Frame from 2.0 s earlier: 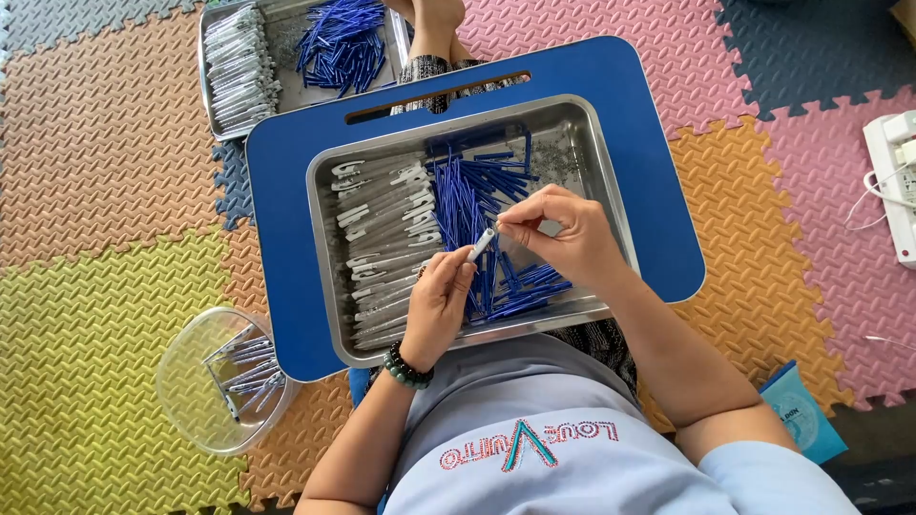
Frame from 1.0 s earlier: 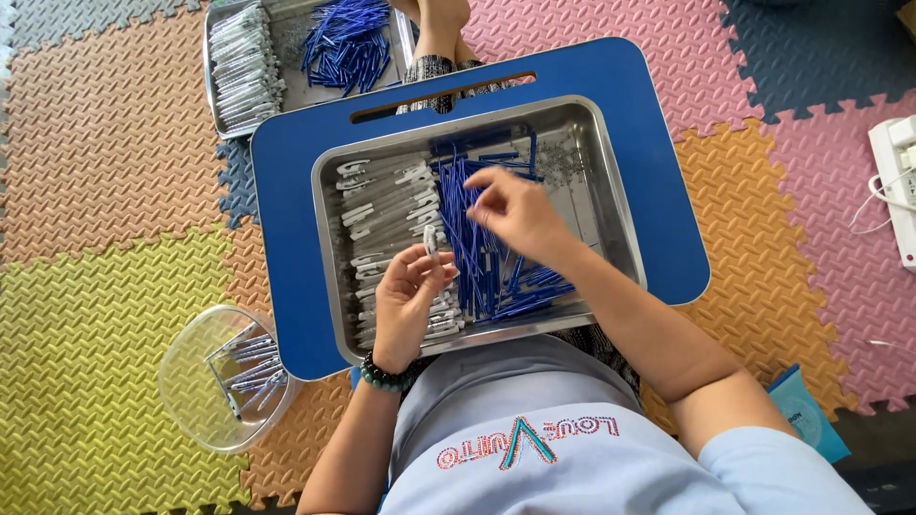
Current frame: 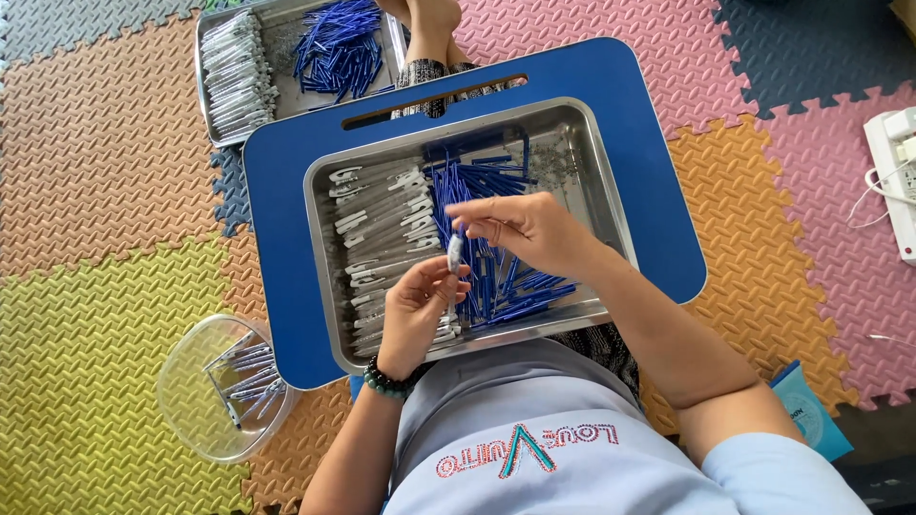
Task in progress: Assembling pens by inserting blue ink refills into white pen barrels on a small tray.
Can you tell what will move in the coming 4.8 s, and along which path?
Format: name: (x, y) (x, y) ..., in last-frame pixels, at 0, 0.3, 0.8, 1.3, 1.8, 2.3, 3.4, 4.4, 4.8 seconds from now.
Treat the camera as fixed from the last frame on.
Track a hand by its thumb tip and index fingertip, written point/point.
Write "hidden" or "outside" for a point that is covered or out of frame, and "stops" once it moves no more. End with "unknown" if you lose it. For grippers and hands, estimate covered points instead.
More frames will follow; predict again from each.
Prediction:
white pen barrel: (454, 266) (405, 250) (466, 264) (473, 269) (479, 270) stops
left hand: (454, 277)/(454, 259) (399, 251)/(395, 233) (465, 282)/(464, 260) (464, 288)/(469, 264) (471, 292)/(476, 267) (474, 293)/(479, 268) (470, 303)/(475, 282) (474, 306)/(481, 291) (473, 297)/(476, 281)
right hand: (476, 225)/(457, 215) (512, 281)/(506, 275) (502, 241)/(495, 235) (509, 245)/(498, 244) (495, 239)/(491, 205) (499, 235)/(493, 214) (507, 228)/(510, 228) (506, 239)/(507, 243) (504, 228)/(499, 231)

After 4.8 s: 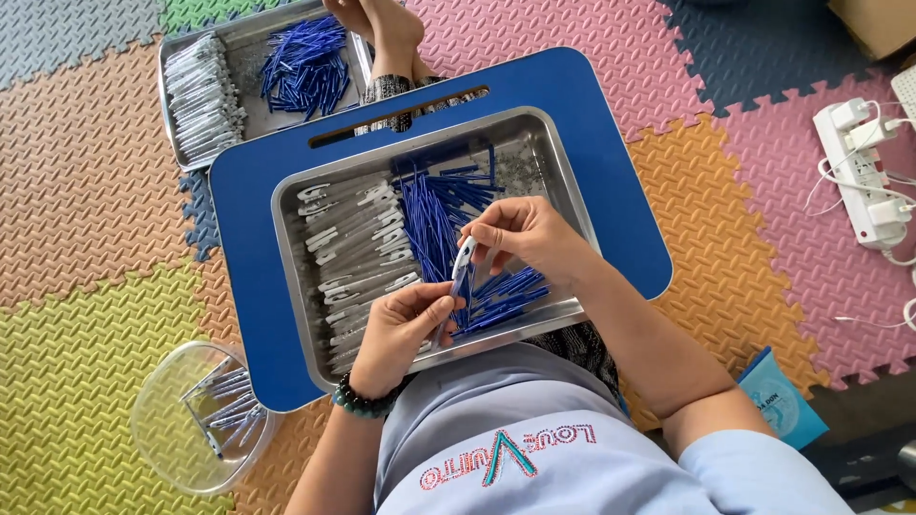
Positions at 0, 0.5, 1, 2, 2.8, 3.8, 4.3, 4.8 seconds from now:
white pen barrel: (459, 273) (196, 325) hidden hidden hidden hidden hidden hidden
white pen barrel: hidden hidden hidden (434, 308) (463, 302) (456, 305) (434, 300) (431, 300)
left hand: (450, 301)/(453, 285) (214, 353)/(203, 344) (222, 330)/(214, 319) (411, 302)/(406, 285) (476, 310)/(472, 296) (462, 304)/(465, 288) (432, 295)/(430, 274) (431, 295)/(429, 275)
right hand: (475, 231)/(470, 234) (505, 231)/(514, 230) (508, 262)/(510, 259) (499, 262)/(500, 257) (467, 297)/(462, 289) (465, 303)/(464, 297) (449, 227)/(453, 225) (445, 231)/(448, 226)

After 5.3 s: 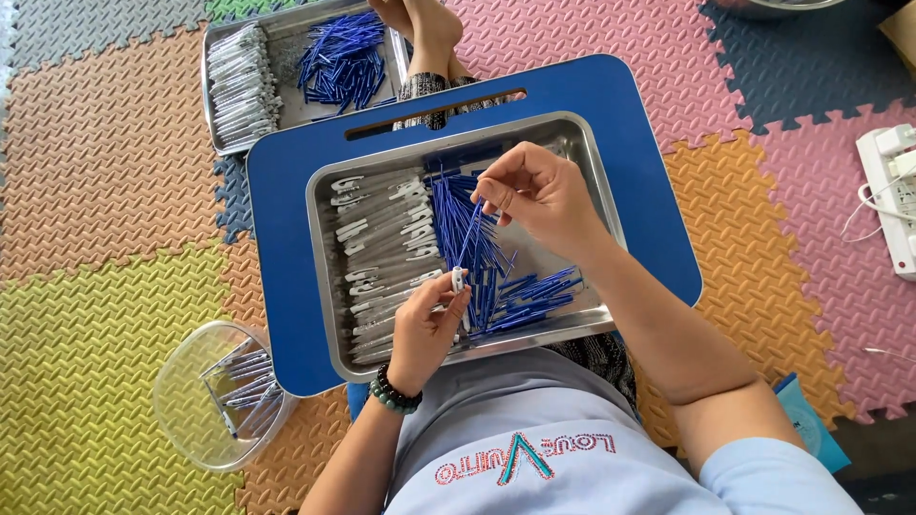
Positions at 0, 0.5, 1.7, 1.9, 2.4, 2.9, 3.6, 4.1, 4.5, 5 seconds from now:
white pen barrel: (459, 290) (465, 288) (459, 290) (473, 291) (471, 292) (473, 289) (477, 279) (478, 281) (479, 286) (198, 342)
short blue pen plunger: hidden hidden hidden (491, 225) (486, 236) (486, 247) (494, 238) hidden hidden hidden
left hand: (463, 295)/(464, 269) (469, 295)/(471, 274) (457, 291)/(462, 267) (473, 297)/(476, 271) (473, 295)/(474, 271) (473, 297)/(476, 273) (470, 299)/(473, 281) (473, 302)/(476, 288) (473, 306)/(475, 293) (208, 371)/(205, 370)
right hand: (484, 185)/(485, 182) (486, 206)/(485, 199) (502, 259)/(498, 245) (493, 242)/(490, 201) (488, 237)/(485, 214) (487, 241)/(479, 225) (500, 221)/(494, 221) (492, 233)/(486, 237) (491, 237)/(489, 246) (548, 204)/(547, 200)

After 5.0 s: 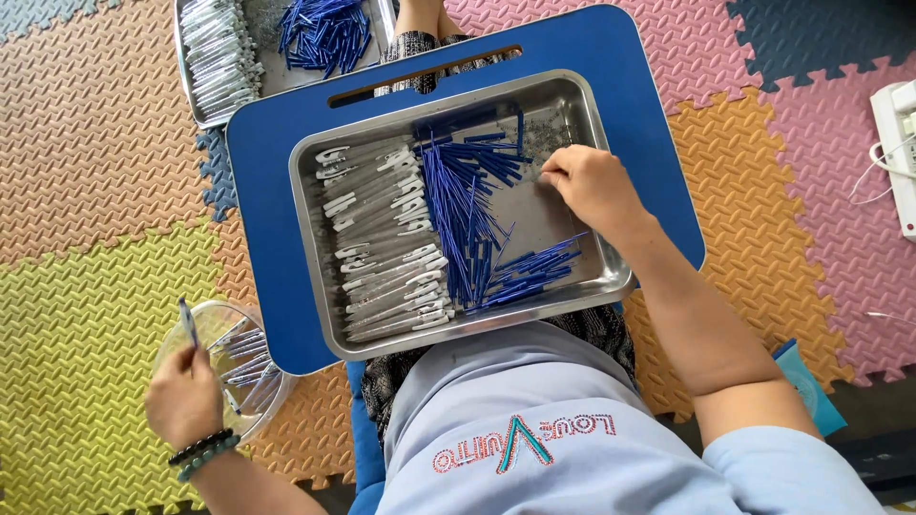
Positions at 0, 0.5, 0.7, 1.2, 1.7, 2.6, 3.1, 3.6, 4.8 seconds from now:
white pen barrel: hidden hidden hidden (382, 248) (430, 248) (433, 258) (454, 258) (462, 263) (455, 265)
blue ink refill: hidden hidden hidden hidden hidden hidden (471, 159) (459, 195) hidden
left hand: (201, 353)/(198, 352) (370, 272)/(373, 259) (409, 271)/(409, 258) (356, 243)/(342, 239) (385, 249)/(385, 248) (436, 271)/(430, 242) (453, 281)/(447, 245) (458, 287)/(457, 249) (452, 287)/(447, 247)
right hand: (547, 176)/(546, 172) (530, 188)/(538, 182) (527, 180)/(529, 178) (485, 221)/(490, 208) (460, 250)/(460, 242) (500, 210)/(486, 195) (476, 181)/(476, 168) (463, 211)/(463, 200) (484, 201)/(486, 187)

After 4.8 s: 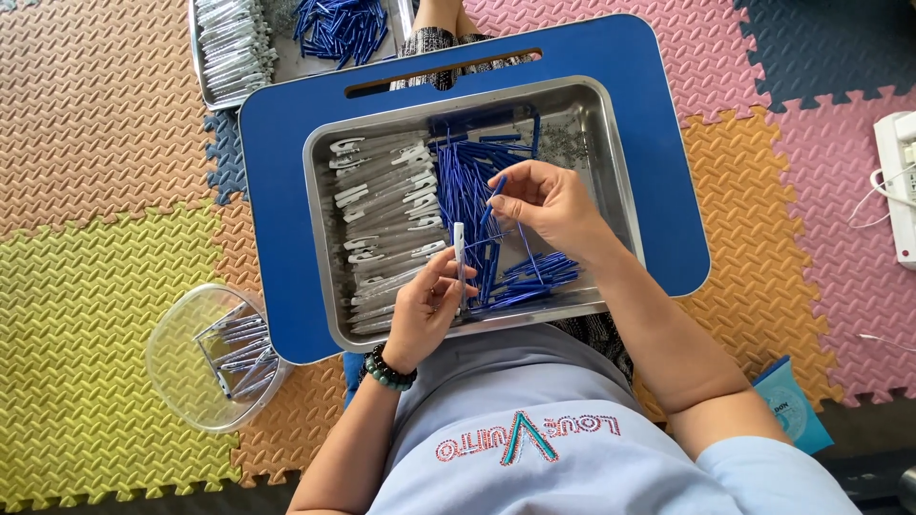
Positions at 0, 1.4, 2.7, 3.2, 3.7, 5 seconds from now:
short blue pen plunger: (497, 190) (484, 213) (482, 220) hidden hidden hidden
left hand: (456, 284)/(453, 244) (459, 285)/(465, 253) (452, 280)/(461, 253) (450, 279)/(457, 254) (448, 281)/(457, 260) (174, 341)/(132, 333)
right hand: (493, 199)/(495, 185) (493, 196)/(487, 190) (489, 209)/(488, 202) (481, 213)/(485, 228) (482, 216)/(486, 231) (540, 186)/(548, 183)

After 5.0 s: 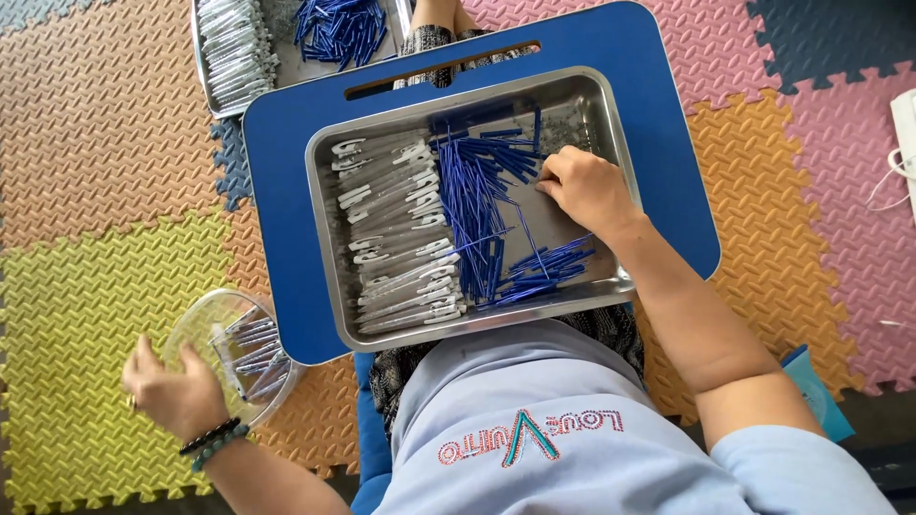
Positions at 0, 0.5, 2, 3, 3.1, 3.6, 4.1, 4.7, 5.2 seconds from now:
white pen barrel: hidden hidden (442, 263) (474, 270) (475, 271) (471, 273) (463, 273) stops
blue ink refill: (479, 240) (479, 240) (473, 255) (491, 180) (486, 186) hidden hidden hidden hidden
left hand: (187, 344)/(146, 338) (408, 280)/(408, 265) (444, 278)/(452, 259) (470, 297)/(475, 267) (469, 298)/(476, 266) (468, 296)/(473, 266) (460, 295)/(466, 264) stops
right hand: (543, 182)/(551, 179) (551, 170)/(547, 154) (480, 254)/(479, 244) (492, 193)/(506, 121) (489, 198)/(495, 131) (490, 195)/(485, 187) (516, 183)/(513, 171) (472, 218)/(458, 172) (475, 210)/(473, 177)

